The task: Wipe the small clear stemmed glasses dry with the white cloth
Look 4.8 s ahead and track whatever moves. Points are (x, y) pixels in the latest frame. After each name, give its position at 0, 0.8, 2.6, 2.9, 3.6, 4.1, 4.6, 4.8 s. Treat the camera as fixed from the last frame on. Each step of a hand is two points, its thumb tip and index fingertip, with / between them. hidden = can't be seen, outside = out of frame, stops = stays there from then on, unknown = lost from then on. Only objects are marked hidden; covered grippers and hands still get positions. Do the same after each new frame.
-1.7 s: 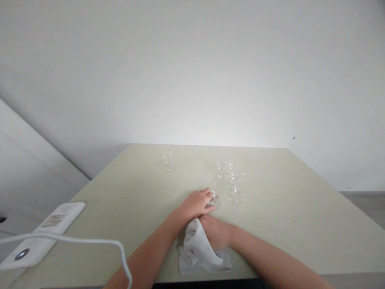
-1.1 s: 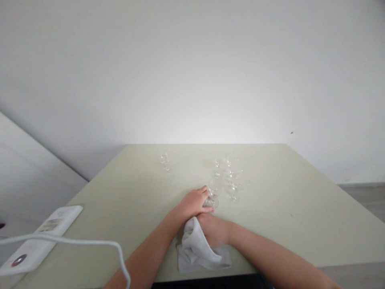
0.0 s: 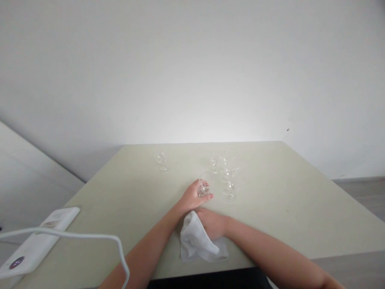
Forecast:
white cloth: (197, 238) (197, 238) (203, 195) (202, 195) (202, 193) (208, 195) stops
small clear stemmed glass: (203, 188) (214, 179) (194, 189) (194, 190) (193, 189) (196, 192) stops
left hand: (211, 197)/(208, 187) (213, 196)/(215, 194) (195, 185)/(196, 187) (194, 187)/(196, 186) (195, 185)/(195, 184) (194, 186)/(195, 185) stops
right hand: (190, 238)/(191, 241) (193, 239)/(194, 236) (198, 195)/(202, 176) (197, 196)/(201, 180) (199, 197)/(199, 183) (201, 190)/(203, 194) (202, 192)/(203, 193) (201, 194)/(203, 195)

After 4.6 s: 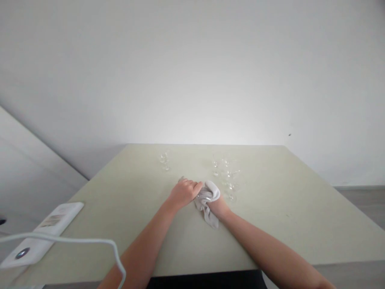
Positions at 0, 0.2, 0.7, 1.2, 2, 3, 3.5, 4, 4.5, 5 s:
white cloth: (208, 200) (208, 200) (212, 191) (205, 208) (202, 203) (196, 229) (196, 228) (197, 228) (196, 228) (197, 217)
small clear stemmed glass: (199, 193) (199, 193) (190, 177) (194, 183) (193, 179) (193, 176) (204, 182) (211, 179) (217, 177) (217, 175)
left hand: (196, 187)/(198, 188) (196, 188)/(198, 189) (194, 177)/(190, 174) (200, 190)/(207, 192) (190, 174)/(195, 168) (196, 176)/(189, 163) (207, 193)/(202, 180) (210, 198)/(213, 193) (213, 202)/(217, 190) (174, 167)/(155, 159)
right hand: (203, 195)/(203, 195) (202, 197)/(203, 198) (205, 188)/(206, 184) (194, 198)/(196, 195) (199, 191)/(195, 195) (192, 227)/(190, 225) unknown

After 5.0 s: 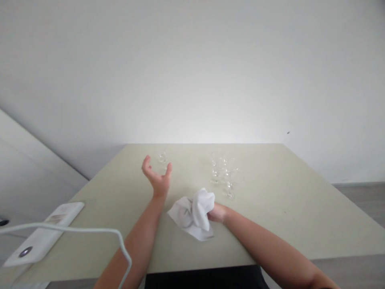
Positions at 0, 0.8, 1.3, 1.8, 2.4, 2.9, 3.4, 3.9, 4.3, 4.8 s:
white cloth: (196, 214) (199, 195) (201, 198) (200, 199) (201, 199) (202, 199) (203, 199) (204, 200) (202, 196) hidden
small clear stemmed glass: (162, 161) (172, 167) (189, 187) (189, 187) (193, 189) (191, 185) (191, 185) (192, 184) (194, 186) (198, 192)
left hand: (172, 166)/(153, 158) (178, 169)/(174, 164) (192, 185)/(194, 185) (192, 184)/(191, 184) (192, 185)/(191, 185) (192, 183)/(193, 182) (195, 184)/(195, 181) (195, 184)/(195, 181) (190, 183)/(190, 181) (194, 188)/(195, 188)
right hand: (193, 204)/(190, 211) (198, 188)/(198, 185) (196, 191)/(195, 184) (195, 192)/(194, 183) (196, 196)/(194, 188) (198, 193)/(196, 191) (201, 189)/(198, 190) (203, 186)/(199, 188) (198, 196)/(200, 175) unknown

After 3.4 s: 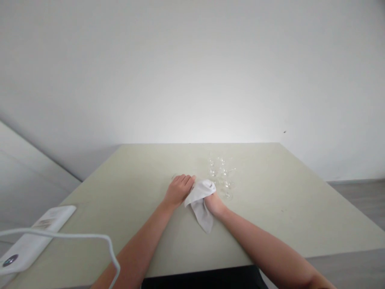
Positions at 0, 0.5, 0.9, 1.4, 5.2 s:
small clear stemmed glass: (189, 185) (190, 184) (192, 186) (196, 192) (190, 177)
left hand: (193, 184)/(193, 181) (193, 184)/(193, 181) (188, 184)/(188, 182) (192, 188)/(193, 188) (191, 179)/(194, 172)
right hand: (199, 189)/(196, 190) (202, 187)/(197, 189) (196, 197)/(198, 175) unknown

